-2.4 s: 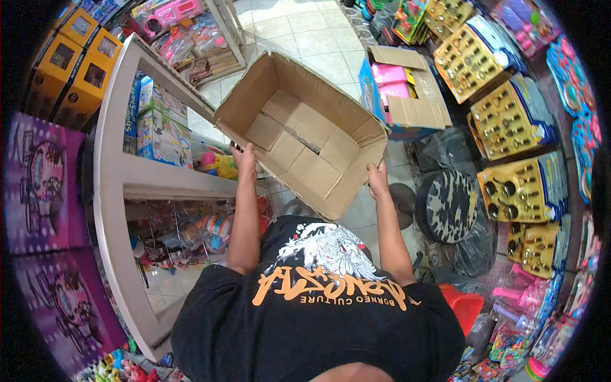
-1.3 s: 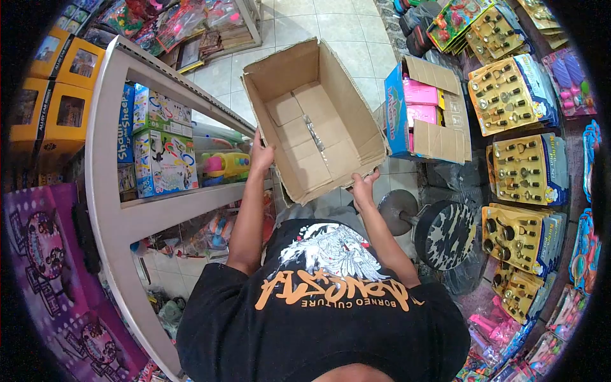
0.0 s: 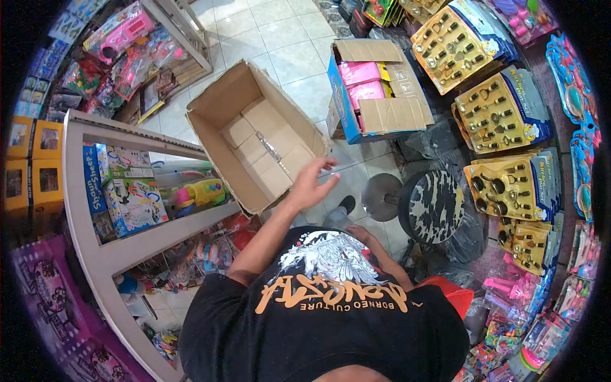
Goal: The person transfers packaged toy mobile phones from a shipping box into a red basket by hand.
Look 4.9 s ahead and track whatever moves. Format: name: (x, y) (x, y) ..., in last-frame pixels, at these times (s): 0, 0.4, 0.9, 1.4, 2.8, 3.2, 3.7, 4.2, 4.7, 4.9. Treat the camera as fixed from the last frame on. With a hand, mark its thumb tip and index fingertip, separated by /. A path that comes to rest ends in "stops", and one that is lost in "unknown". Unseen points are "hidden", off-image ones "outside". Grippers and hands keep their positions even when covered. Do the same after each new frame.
blue-sided cardboard shipping box: (377, 91) (377, 91) (377, 91) (378, 90) (447, 136) (479, 204) (464, 213) (477, 222) stops
left hand: (337, 176)/(334, 164) (351, 208)/(341, 199) (367, 126)/(364, 124) (348, 92)/(335, 87) (415, 130)/(416, 118) (457, 201)/(462, 184) (445, 227)/(442, 200) (445, 230)/(461, 200) (447, 258)/(467, 242) (454, 264)/(474, 250)
right hand: (345, 226)/(345, 224) (370, 214)/(366, 212) (414, 138)/(408, 141) (419, 99)/(425, 97) (485, 164)/(479, 160) (502, 231)/(498, 227) (486, 237)/(483, 234) (475, 252)/(491, 252) (463, 252)/(474, 250) (464, 258)/(475, 255)

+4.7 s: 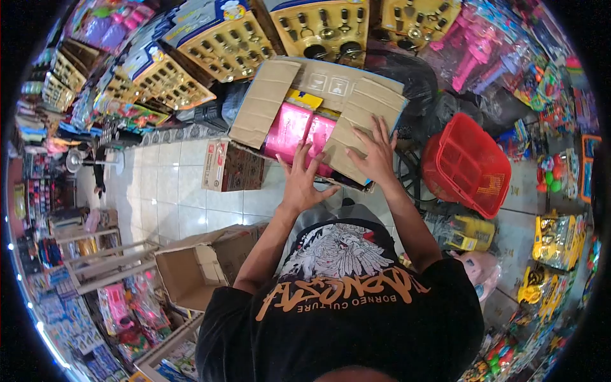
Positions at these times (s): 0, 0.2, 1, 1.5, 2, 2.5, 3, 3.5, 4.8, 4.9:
blue-sided cardboard shipping box: (317, 119) (317, 119) (322, 120) (333, 124) (319, 124) (302, 117) (287, 118) (293, 114) (302, 113) (304, 112)
left hand: (337, 186)/(325, 152) (350, 178)/(340, 143) (360, 157)/(350, 131) (393, 203)/(399, 168) (384, 188)/(389, 164) (262, 155)/(237, 127) (252, 152)/(243, 121) (206, 133)/(218, 126) (262, 51)/(258, 44) (264, 42)/(257, 36)
right hand: (351, 150)/(358, 129) (363, 149)/(368, 129) (375, 165)/(394, 139) (399, 178)/(398, 170) (427, 181)/(435, 180) (302, 124)/(305, 113) (261, 132)/(275, 107) (276, 120)/(276, 109) (374, 53)/(378, 41) (373, 41)/(382, 26)

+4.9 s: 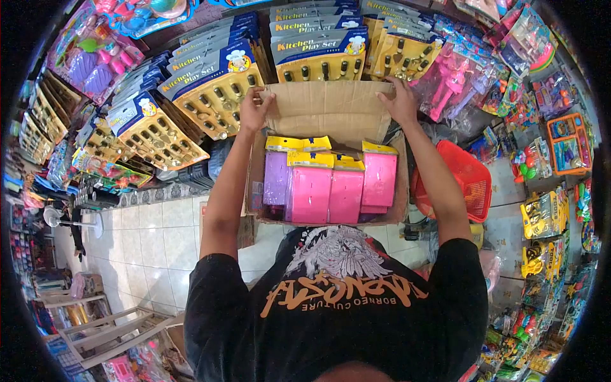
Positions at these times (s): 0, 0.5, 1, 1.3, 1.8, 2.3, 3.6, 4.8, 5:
pink packaged toy phone: (310, 191) (310, 191) (311, 192) (315, 184) (345, 171) (298, 177) (328, 179) (465, 243) (472, 227)
pink packaged toy phone: (347, 193) (347, 193) (347, 193) (347, 193) (345, 193) (343, 192) (383, 190) (471, 248) (478, 231)
left hand: (275, 98)/(264, 91) (285, 136)/(276, 123) (300, 189)/(288, 178) (304, 183)/(296, 167) (324, 176)/(323, 158) (281, 173)/(286, 172) (312, 173)/(311, 165) (467, 248)/(465, 224) (473, 229)/(468, 208)
right hand: (380, 95)/(387, 80) (354, 136)/(360, 121) (324, 194)/(333, 182) (327, 189)/(336, 180) (344, 185)/(352, 163) (331, 196)/(354, 173) (404, 194)/(402, 188) (479, 255)/(477, 246) (488, 236)/(484, 229)

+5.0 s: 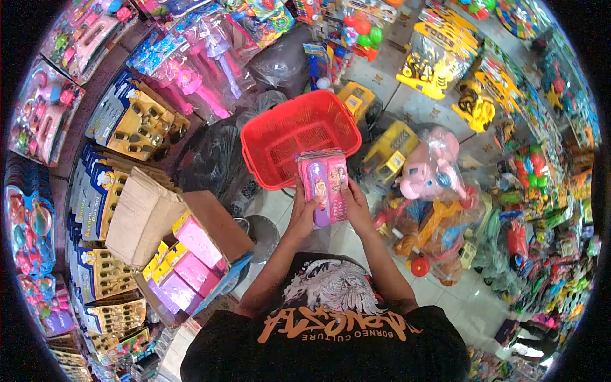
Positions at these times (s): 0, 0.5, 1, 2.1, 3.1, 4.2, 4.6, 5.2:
pink packaged toy phone: (322, 188) (316, 129) (324, 143) (319, 140) stops
pink packaged toy phone: (327, 190) (322, 130) (328, 143) (324, 138) stops
pink packaged toy phone: (200, 241) (200, 241) (200, 241) (200, 241) (200, 241) (195, 233) (171, 243) (160, 283)
left hand: (316, 196)/(299, 176) (312, 130)/(307, 126) (319, 144)/(316, 141) (313, 159)/(319, 162) (258, 294)/(270, 288) (179, 245)/(188, 238) (163, 254)/(168, 246) (147, 292)/(154, 282)
right hand: (345, 184)/(339, 176) (330, 118)/(330, 118) (328, 126)/(329, 134) (341, 174)/(340, 169) (286, 268)/(290, 273) (203, 257)/(197, 229) (178, 260)/(173, 239) (188, 282)/(191, 254)

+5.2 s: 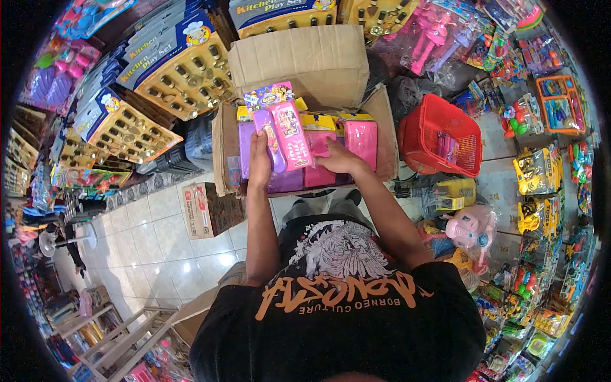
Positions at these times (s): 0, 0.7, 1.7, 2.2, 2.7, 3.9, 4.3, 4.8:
pink packaged toy phone: (282, 134) (280, 140) (306, 126) (296, 130) (332, 134) (468, 196) (479, 161) (466, 144)
pink packaged toy phone: (322, 156) (332, 146) (318, 124) (309, 127) (344, 132) (475, 203) (486, 168) (471, 146)
pink packaged toy phone: (361, 142) (361, 142) (361, 144) (358, 142) (408, 139) (490, 209) (498, 173) (480, 146)
left hand: (259, 130)/(263, 127) (258, 138)/(265, 134) (305, 132)/(296, 117) (295, 130)/(290, 122) (335, 136)/(321, 122) (476, 208)/(468, 181) (491, 165)/(479, 151) (471, 141)/(458, 140)
right hand: (312, 159)/(328, 137) (334, 148)/(343, 136) (361, 122)/(367, 114) (348, 145)/(372, 123) (426, 147)/(422, 138) (487, 217)/(486, 207) (497, 180)/(495, 174) (479, 147)/(481, 143)

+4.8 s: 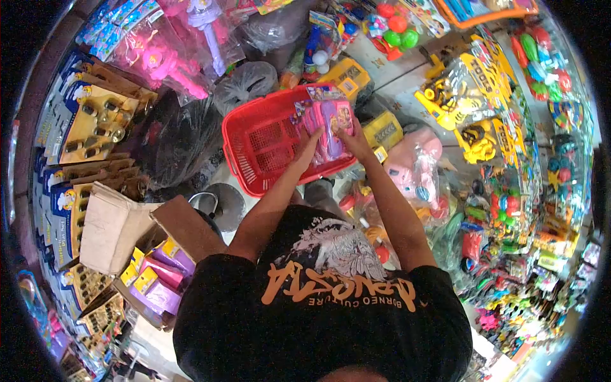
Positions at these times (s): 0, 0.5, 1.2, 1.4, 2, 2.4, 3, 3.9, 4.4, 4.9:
left hand: (319, 128)/(311, 124) (311, 135)/(316, 133) (318, 134)/(306, 130) (318, 134)/(305, 129) (318, 140)/(302, 132) (314, 149)/(311, 144) (303, 260)/(297, 257) (211, 328)/(215, 314) (155, 304)/(150, 297) (151, 308)/(152, 296)
right hand: (333, 130)/(341, 114) (330, 137)/(341, 123) (327, 146)/(340, 126) (325, 152)/(343, 129) (324, 161)/(350, 140) (343, 174)/(366, 160) (331, 272)/(325, 270) (241, 311)/(238, 308) (169, 311)/(162, 283) (164, 302)/(162, 268)

